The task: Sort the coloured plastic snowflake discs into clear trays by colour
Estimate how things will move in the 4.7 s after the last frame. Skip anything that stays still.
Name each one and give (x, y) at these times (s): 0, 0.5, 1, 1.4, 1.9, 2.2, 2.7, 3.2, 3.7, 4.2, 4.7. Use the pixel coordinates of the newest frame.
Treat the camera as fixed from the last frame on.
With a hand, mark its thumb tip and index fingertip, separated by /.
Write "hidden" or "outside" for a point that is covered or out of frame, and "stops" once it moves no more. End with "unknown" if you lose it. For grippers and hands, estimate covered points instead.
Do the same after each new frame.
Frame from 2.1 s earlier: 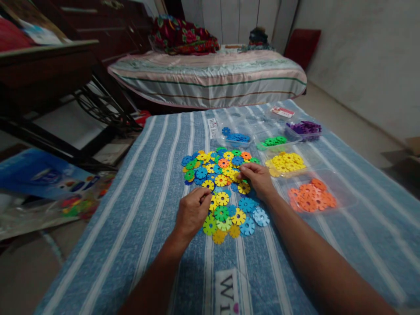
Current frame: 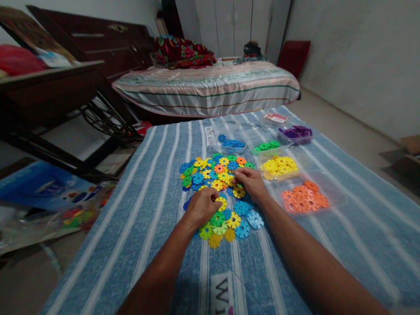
yellow snowflake disc: (221, 204) (247, 173) hidden hidden hidden hidden hidden hidden hidden hidden hidden
left hand: (219, 203)/(218, 203) (245, 172)/(242, 172) (230, 201)/(229, 205) (234, 223)/(231, 218) (235, 228)/(233, 220) (234, 230)/(231, 221) (233, 212)/(224, 214) (252, 166)/(248, 168) (237, 194)/(234, 194) (238, 195)/(234, 194) (240, 189)/(230, 190)

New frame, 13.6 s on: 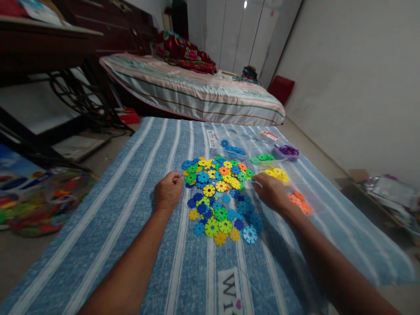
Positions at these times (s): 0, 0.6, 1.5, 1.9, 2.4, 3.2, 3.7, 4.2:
yellow snowflake disc: (221, 186) (221, 186) (221, 186) (221, 186) (221, 186) (223, 188) (224, 184) (266, 175)
right hand: (255, 183)/(252, 183) (235, 187)/(235, 190) (242, 183)/(241, 185) (231, 187)/(233, 189) (241, 182)/(239, 189) (223, 195)/(223, 189) (226, 189)/(224, 192) (264, 170)/(260, 170)

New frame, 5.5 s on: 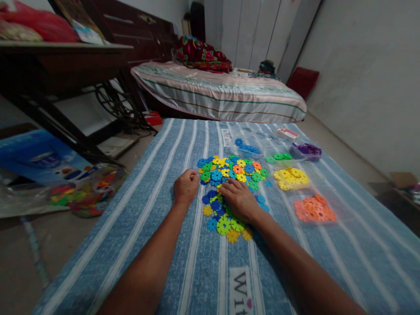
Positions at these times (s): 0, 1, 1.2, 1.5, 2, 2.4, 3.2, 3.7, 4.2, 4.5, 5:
yellow snowflake disc: (221, 188) (282, 176) hidden hidden hidden hidden hidden hidden hidden hidden hidden
right hand: (226, 197)/(217, 191) (281, 170)/(276, 172) (254, 181)/(251, 187) (250, 186)/(248, 191) (253, 183)/(249, 184) (253, 182)/(250, 183) (251, 181)/(247, 183) stops

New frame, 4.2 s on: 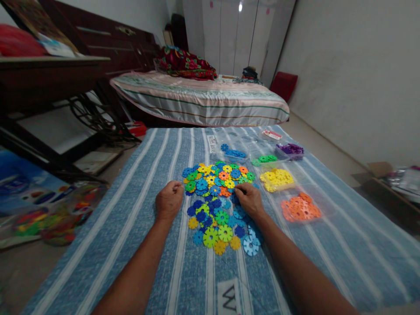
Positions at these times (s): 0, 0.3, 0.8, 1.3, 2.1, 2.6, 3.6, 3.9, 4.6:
green snowflake disc: (191, 186) (191, 186) (191, 186) (191, 186) (191, 186) (191, 186) (190, 186) (186, 186) (264, 157)
left hand: (180, 187)/(182, 186) (180, 187)/(182, 186) (181, 188)/(182, 186) (181, 189)/(182, 187) (181, 189)/(183, 187) (186, 189)/(184, 186) (188, 187)/(190, 189) (181, 184)/(182, 190) (251, 149)/(250, 153)

